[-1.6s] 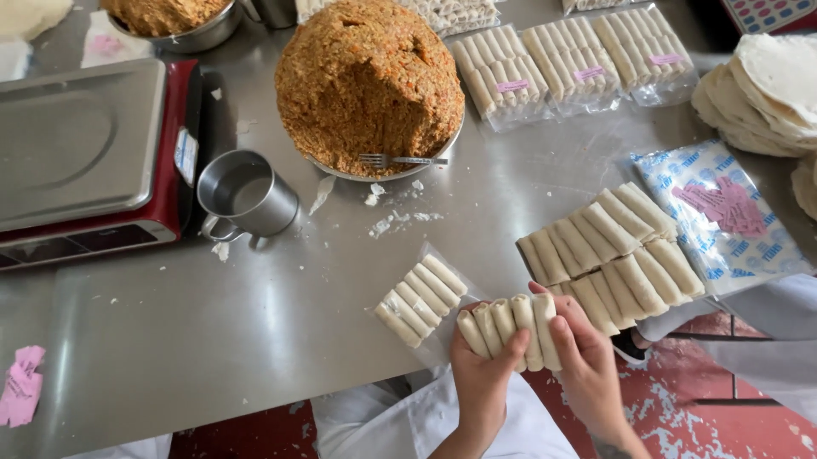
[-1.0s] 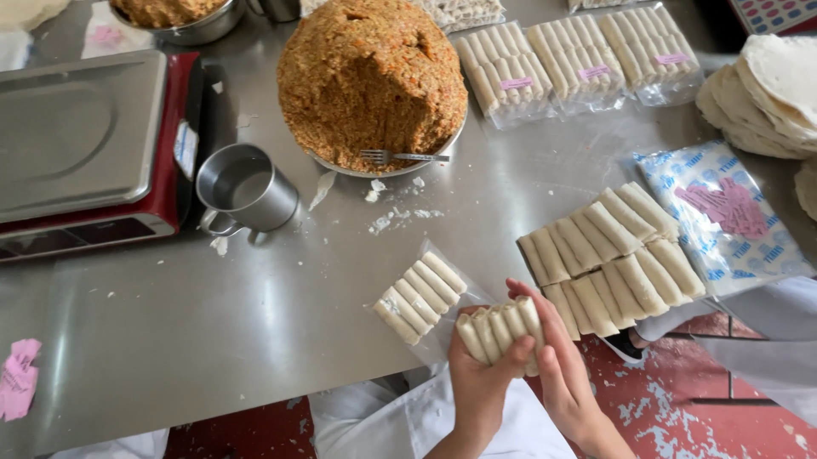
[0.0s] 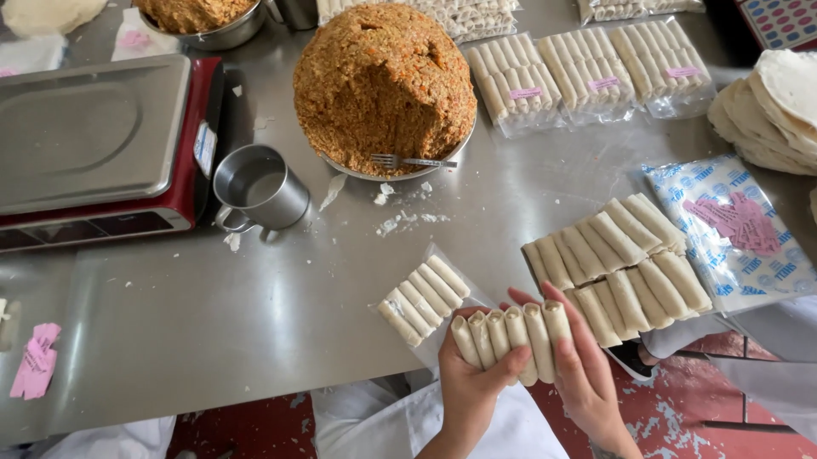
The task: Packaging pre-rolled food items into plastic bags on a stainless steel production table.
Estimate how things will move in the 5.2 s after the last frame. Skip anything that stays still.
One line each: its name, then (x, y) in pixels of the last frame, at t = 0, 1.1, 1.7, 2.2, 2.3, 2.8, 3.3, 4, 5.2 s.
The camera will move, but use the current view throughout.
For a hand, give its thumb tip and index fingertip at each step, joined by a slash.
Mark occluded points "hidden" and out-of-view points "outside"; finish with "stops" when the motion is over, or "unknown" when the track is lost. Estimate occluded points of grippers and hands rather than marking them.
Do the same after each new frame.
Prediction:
clear plastic bag of spring rolls: (426, 305) (426, 305) (439, 315) (441, 315) (438, 314) (439, 320) (462, 334) (437, 320) (221, 258)
bunch of spring rolls: (513, 339) (558, 339) (544, 397) (541, 395) (539, 392) (529, 376) (485, 355) (449, 342) hidden
left hand: (525, 346)/(494, 324) (519, 378)/(490, 317) (485, 393)/(502, 380) (485, 399)/(499, 389) (482, 407)/(499, 399) (517, 383)/(520, 388) (525, 400)/(527, 406) (472, 409)/(478, 423) (268, 322)/(268, 321)
right hand: (564, 335)/(547, 283) (549, 400)/(591, 302) (558, 444)/(540, 357) (549, 436)/(541, 354) (537, 439)/(547, 355) (530, 437)/(542, 354) (512, 357)/(485, 359) (454, 378)/(471, 319) (264, 169)/(207, 177)

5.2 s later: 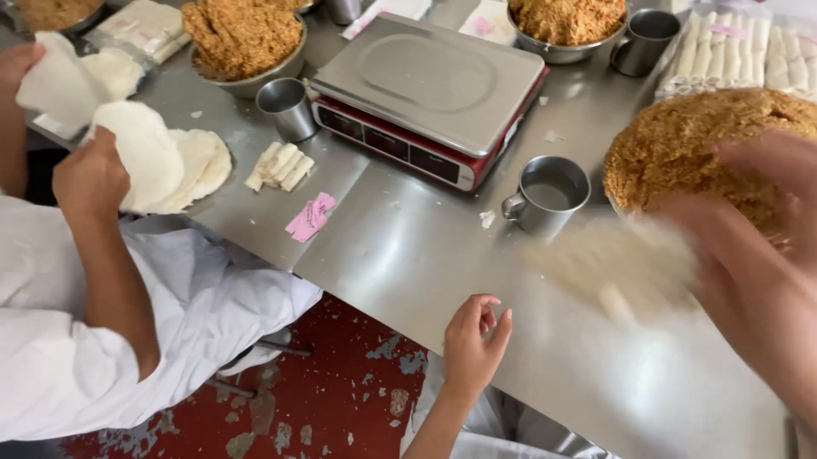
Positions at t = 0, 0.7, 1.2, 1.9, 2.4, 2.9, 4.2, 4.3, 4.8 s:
clear plastic bag of spring rolls: (615, 265) (470, 116) (472, 114) (636, 368) (644, 370) (633, 368) stops
left hand: (508, 312)/(500, 309) (506, 316)/(498, 315) (506, 314)/(500, 316) outside/(661, 453) (682, 438)/(677, 410) outside/(665, 429) outside outside/(628, 455) outside/(672, 458)
right hand: (727, 221)/(677, 202) (510, 160)/(536, 102) (512, 130)/(496, 127) outside (707, 452)/(712, 432) outside outside outside outside

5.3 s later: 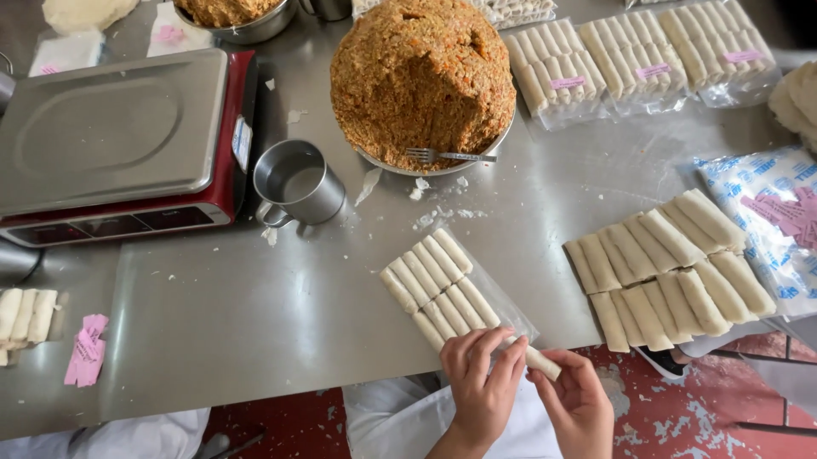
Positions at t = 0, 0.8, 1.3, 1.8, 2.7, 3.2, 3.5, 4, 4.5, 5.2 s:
clear plastic bag of spring rolls: (444, 293) (450, 295) (449, 301) (352, 295) (136, 142) (136, 142) (138, 149) (433, 314) (449, 309) (449, 308)
single spring roll: (539, 361) (496, 301) hidden hidden hidden hidden hidden hidden hidden hidden
left hand: (523, 339)/(524, 343) (522, 346)/(524, 343) (384, 320)/(353, 304) (287, 320)/(265, 308) (269, 328)/(253, 320) (271, 327)/(258, 319) (282, 322)/(264, 313) (368, 342)/(347, 331) (449, 365)/(432, 352) (496, 371)/(491, 372)
right hand: (536, 379)/(545, 356) (525, 332)/(523, 328) (495, 346)/(493, 318) (375, 221)/(338, 195) (214, 167)/(173, 105) (201, 155)/(146, 107) (179, 129)/(156, 131) (476, 355)/(475, 344) (769, 229)/(775, 200) (524, 378)/(513, 384)

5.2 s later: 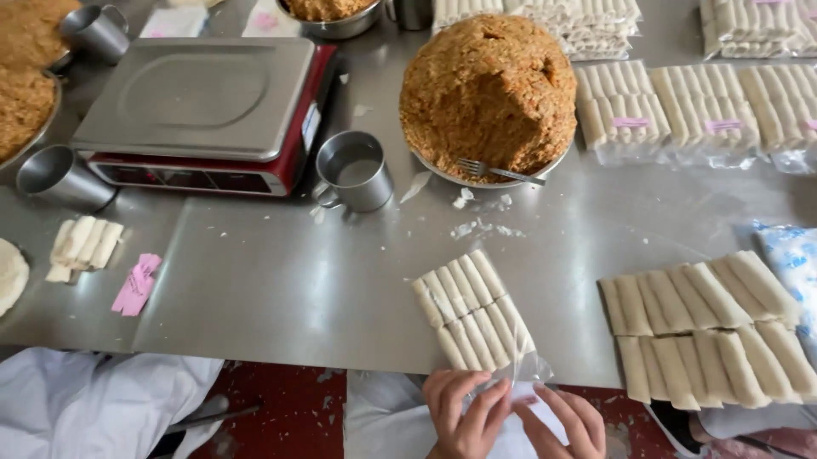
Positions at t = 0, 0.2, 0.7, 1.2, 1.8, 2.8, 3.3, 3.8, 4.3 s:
clear plastic bag of spring rolls: (475, 315) (473, 317) (467, 332) (633, 378) (619, 102) stops
pink paper label: (523, 400) (498, 348) (482, 367) hidden hidden (640, 116) stops
empty clear plastic bag: hidden hidden hidden hidden hidden hidden outside outside (468, 422)
right hand: (535, 402)/(522, 406) (499, 357)/(514, 383) (513, 418)/(483, 372) (677, 311)/(626, 296) (619, 145)/(616, 98) outside outside outside outside/(566, 405)

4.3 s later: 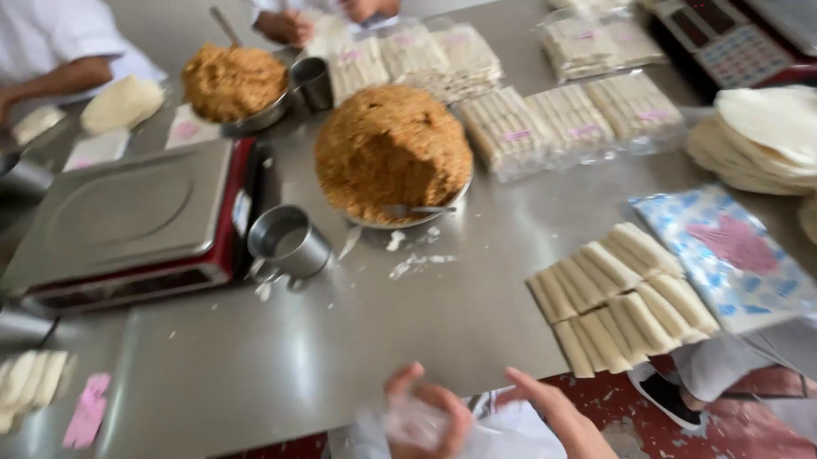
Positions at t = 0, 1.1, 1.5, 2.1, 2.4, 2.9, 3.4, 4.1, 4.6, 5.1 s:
empty clear plastic bag: (428, 425) (465, 348) (478, 347) (465, 314) (433, 309) stops
bunch of spring rolls: hidden hidden hidden (541, 281) (519, 307) (449, 314) (469, 347) (471, 347) (482, 332) (483, 346)
left hand: (437, 422)/(416, 365) (412, 356)/(414, 382) (431, 349)/(425, 371) (453, 307)/(443, 279) (519, 333)/(504, 295) (454, 313)/(467, 314) (458, 330)/(476, 323) (470, 328)/(474, 315) (485, 327)/(480, 309) (482, 330)/(488, 318)
right hand: (523, 441)/(518, 388) (523, 351)/(523, 366) (552, 347)/(541, 368) (544, 292)/(548, 273) (522, 318)/(523, 292) (500, 311)/(489, 327) (495, 338)/(494, 296) (626, 256)/(631, 246) (497, 339)/(490, 297) (584, 263)/(585, 251)

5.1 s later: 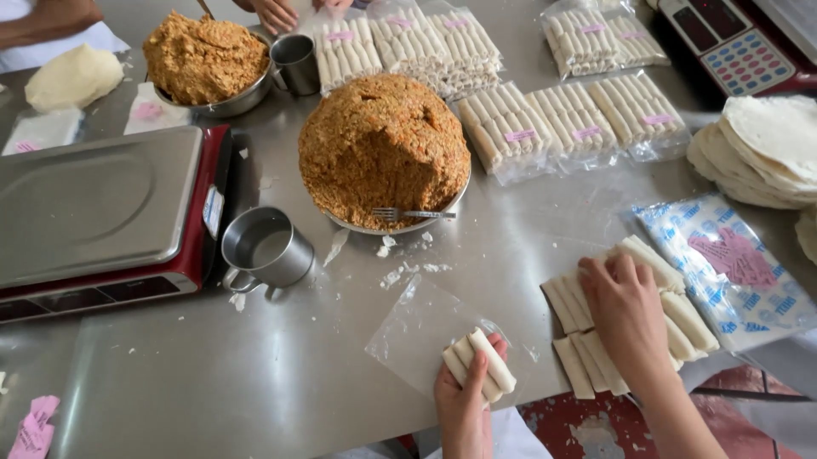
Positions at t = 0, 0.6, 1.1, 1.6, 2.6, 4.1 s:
left hand: (481, 349)/(484, 333) (491, 346)/(480, 336) (491, 353)/(481, 339) (482, 353)/(485, 335) (498, 354)/(472, 341) (494, 350)/(473, 335)
right hand: (585, 276)/(586, 262) (505, 350)/(495, 308) (524, 339)/(510, 288) (629, 256)/(641, 245) (511, 348)/(483, 306) (513, 339)/(491, 297)

